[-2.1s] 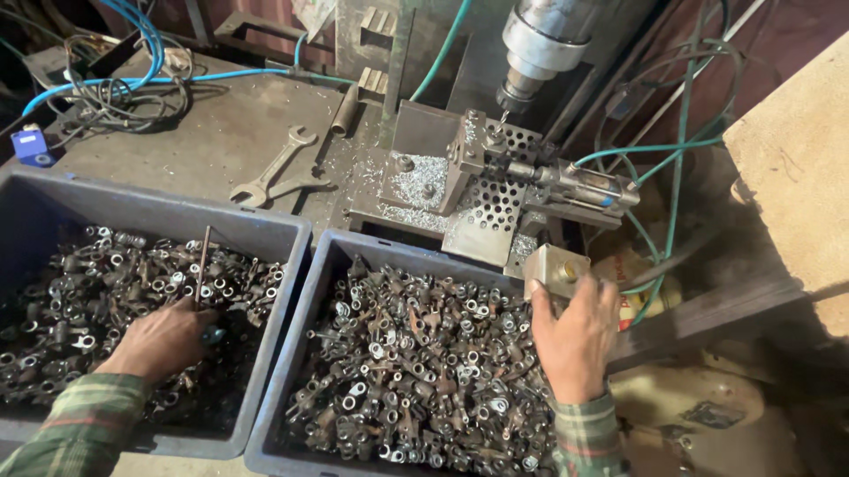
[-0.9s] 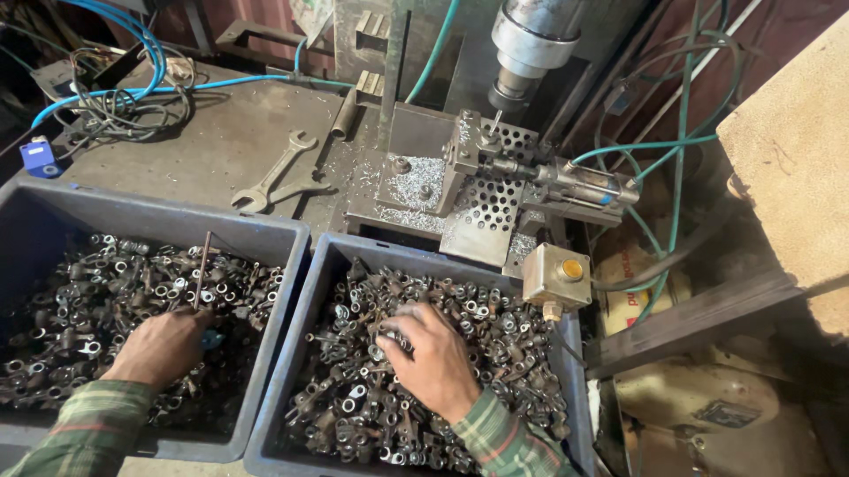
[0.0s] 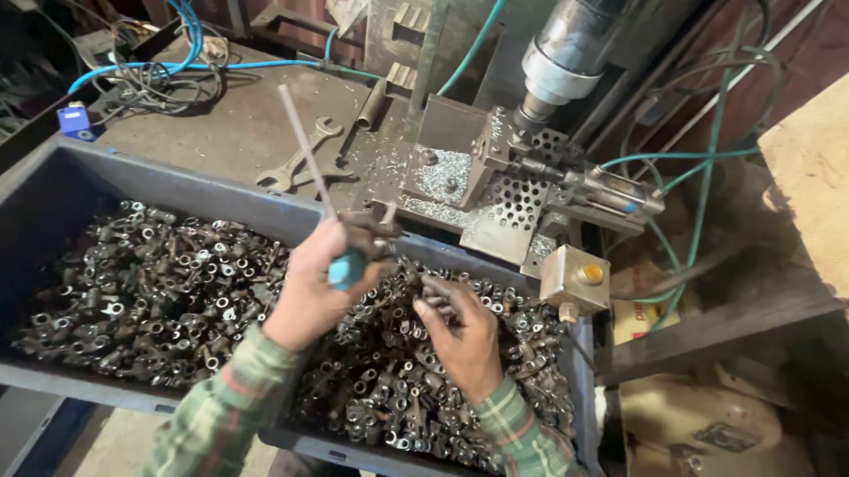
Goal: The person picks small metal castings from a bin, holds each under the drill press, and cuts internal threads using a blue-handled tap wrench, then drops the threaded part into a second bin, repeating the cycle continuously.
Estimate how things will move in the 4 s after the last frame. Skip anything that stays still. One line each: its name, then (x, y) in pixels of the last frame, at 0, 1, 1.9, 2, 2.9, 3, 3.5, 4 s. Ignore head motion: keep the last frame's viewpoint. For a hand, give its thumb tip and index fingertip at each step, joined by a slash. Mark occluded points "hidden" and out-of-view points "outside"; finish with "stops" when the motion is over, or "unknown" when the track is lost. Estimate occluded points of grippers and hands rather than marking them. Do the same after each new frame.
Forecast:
blue-handled screwdriver: (324, 196) (420, 256) (417, 259) (417, 259) (493, 162) (504, 155) (509, 138) (481, 139)
small metal casting: (381, 231) (439, 272) (433, 274) (433, 275) (443, 287) (445, 286) (457, 281) (471, 269)
left hand: (385, 269)/(370, 251) (416, 284)/(420, 245) (414, 280)/(415, 258) (414, 280)/(416, 258) (493, 173)/(477, 161) (498, 168)/(484, 156) (496, 150)/(492, 138) (484, 157)/(484, 134)
right hand: (422, 308)/(427, 281) (449, 292)/(445, 279) (434, 302)/(438, 278) (434, 306)/(438, 283) (425, 301)/(427, 280) (427, 299)/(427, 279) (435, 295)/(435, 277) (465, 281)/(454, 267)

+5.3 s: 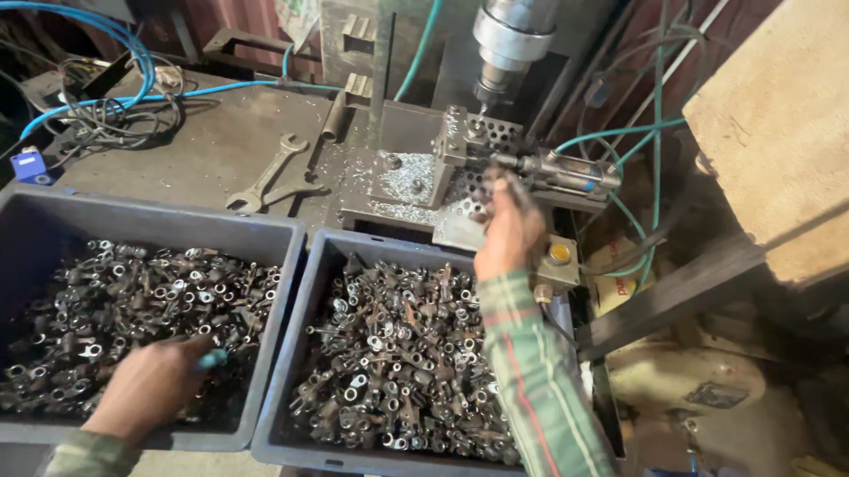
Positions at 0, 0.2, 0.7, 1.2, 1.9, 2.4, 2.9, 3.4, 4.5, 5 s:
blue-handled screwdriver: (210, 356) (226, 370) (254, 361) (255, 353) (229, 366) (162, 299) (390, 211) (411, 242) (400, 247) (400, 246)
small metal casting: (495, 174) (479, 155) stops
small metal casting: hidden hidden hidden hidden hidden (200, 300) (420, 236) (419, 251) (411, 267) (411, 267)
left hand: (204, 361)/(210, 345) (216, 372)/(221, 366) (234, 373)/(236, 368) (232, 374)/(241, 364) (212, 384)/(233, 367) (209, 317)/(203, 315) (406, 252)/(395, 251) (410, 278)/(408, 263) (409, 270)/(398, 242) (407, 271)/(396, 242)
right hand: (498, 189)/(495, 178) (495, 155)/(499, 148) (505, 190)/(513, 196) (532, 213)/(553, 214) (380, 325)/(392, 311) (380, 322)/(387, 306) (440, 256)/(424, 231) (431, 268)/(424, 245) (417, 292)/(412, 267) (417, 293)/(412, 267)

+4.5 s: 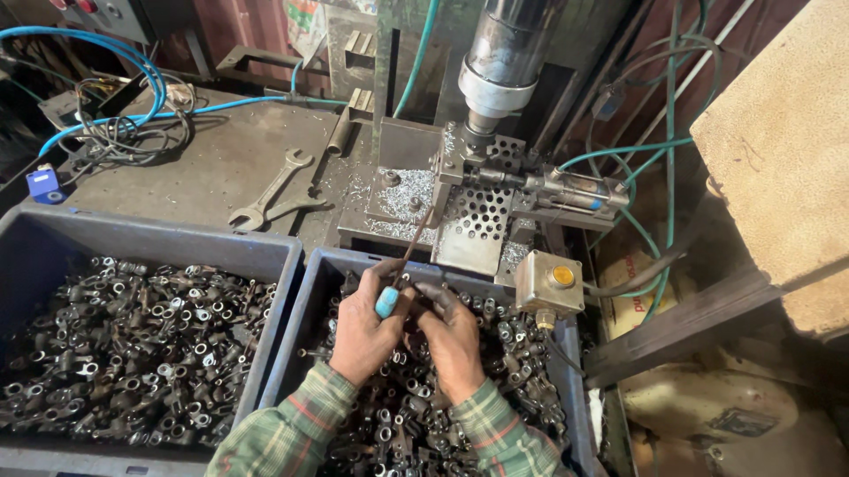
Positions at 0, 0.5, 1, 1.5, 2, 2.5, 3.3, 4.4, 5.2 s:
blue-handled screwdriver: (401, 268) (401, 268) (410, 261) (473, 181) (469, 158) (399, 194) (229, 367) (223, 377) (218, 378)
small metal casting: (410, 290) (410, 290) (424, 299) (410, 293) (409, 289) (440, 273) (483, 170) (477, 173) (477, 173)
left hand: (409, 292)/(398, 263) (407, 293)/(396, 262) (415, 284)/(407, 257) (461, 195)/(450, 185) (460, 181)/(449, 170) (399, 212)/(388, 197) (214, 388)/(223, 378) (199, 378)/(220, 367) (196, 382)/(217, 370)
right hand: (419, 313)/(415, 287) (419, 315)/(415, 288) (414, 312)/(413, 290) (407, 307)/(407, 292) (406, 310)/(410, 288) (439, 291)/(444, 267) (492, 169)/(491, 170) (459, 281)/(473, 273) (370, 351)/(379, 338)

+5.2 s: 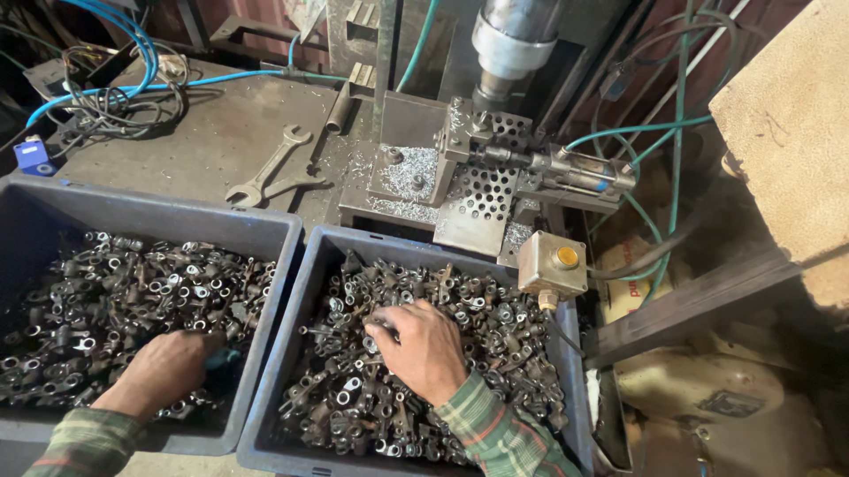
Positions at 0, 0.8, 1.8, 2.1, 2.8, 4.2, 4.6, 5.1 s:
blue-handled screwdriver: (216, 355) (209, 364) (387, 198) (384, 214) (397, 232) (485, 140) (439, 133) (228, 275)
small metal casting: hidden hidden (428, 244) (419, 267) (417, 269) (403, 296) (401, 288) (475, 226)
left hand: (194, 359)/(215, 348) (189, 368)/(212, 349) (425, 246)/(413, 235) (412, 261)/(403, 250) (406, 268)/(393, 210) (469, 158)/(456, 147) (451, 155)/(435, 150) (234, 295)/(229, 269)
right hand: (369, 330)/(379, 318) (372, 330)/(380, 319) (428, 278)/(445, 241) (429, 281)/(436, 257) (423, 282)/(428, 269) (401, 302)/(402, 292) (406, 297)/(404, 284) (482, 234)/(477, 220)

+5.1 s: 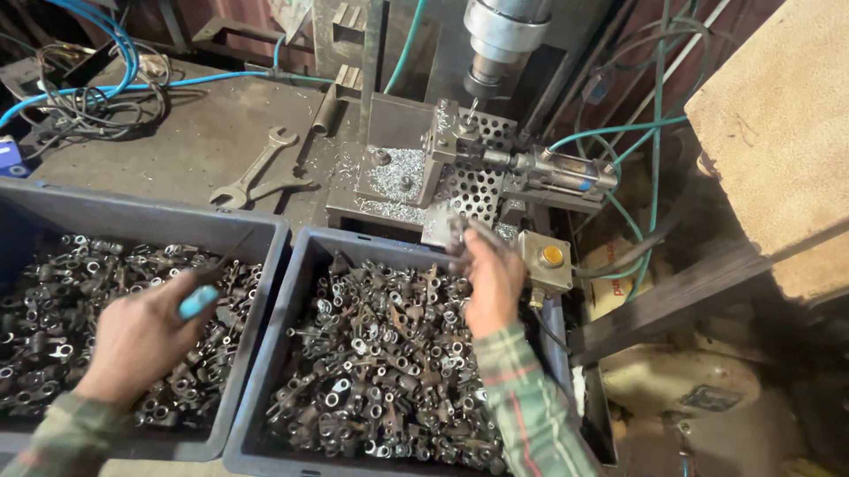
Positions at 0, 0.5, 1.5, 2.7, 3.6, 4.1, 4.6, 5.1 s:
blue-handled screwdriver: (212, 278) (211, 364) (207, 369) (189, 264) (391, 250) (351, 226) (379, 242) (380, 242)
small metal casting: (462, 227) (478, 150) (467, 151) stops
small metal casting: hidden hidden hidden (222, 273) (410, 269) (415, 265) (405, 271) (403, 267)
left hand: (219, 299)/(213, 272) (191, 375)/(205, 360) (188, 376)/(198, 361) (226, 292)/(220, 267) (404, 288)/(397, 272) (378, 253)/(368, 247) (393, 273)/(387, 263) (394, 278)/(391, 261)
right hand: (469, 235)/(464, 222) (488, 150)/(493, 149) (534, 273)/(556, 263) (377, 306)/(379, 288) (420, 280)/(421, 261) (421, 278)/(424, 261) (408, 289)/(413, 263) (415, 283)/(414, 260)

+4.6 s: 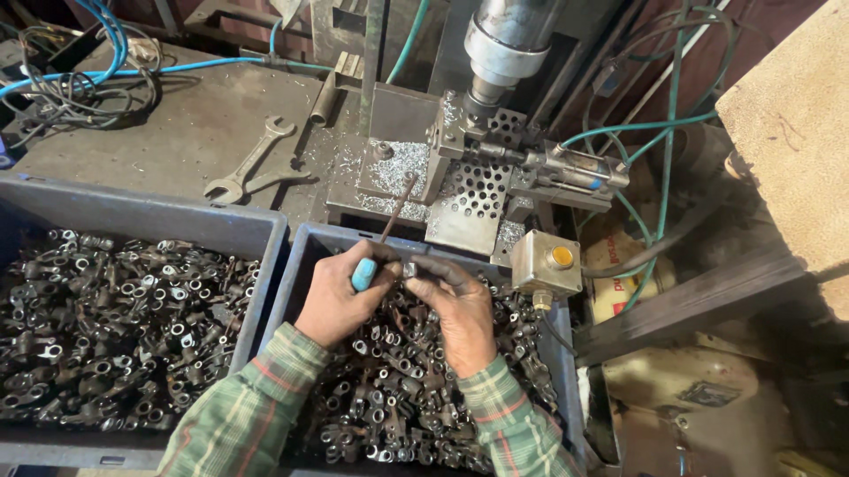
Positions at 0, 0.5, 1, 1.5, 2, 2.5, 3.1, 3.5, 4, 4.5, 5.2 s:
blue-handled screwdriver: (381, 238) (382, 239) (388, 191) (481, 130) (468, 113) (410, 101) (233, 304) (230, 367) (231, 364) (234, 368) (234, 371)
small metal casting: (407, 269) (406, 264) (406, 258) (411, 249) (416, 251) (442, 234) (484, 158) (482, 142) stops
left hand: (394, 271)/(389, 261) (396, 276)/(393, 259) (399, 211)/(385, 192) (465, 147)/(451, 143) (463, 133)/(445, 127) (433, 138)/(422, 139) (211, 351)/(227, 309) (205, 370)/(234, 356) (207, 368)/(237, 352) (207, 376)/(229, 364) (207, 372)/(213, 370)
right hand: (410, 288)/(415, 260) (417, 281)/(417, 257) (417, 276)/(415, 262) (416, 275)/(421, 252) (436, 262)/(423, 253) (451, 251)/(447, 231) (484, 170)/(489, 157) (489, 144)/(495, 136) (484, 149)/(480, 148) (541, 263)/(556, 251) (383, 313)/(393, 277)

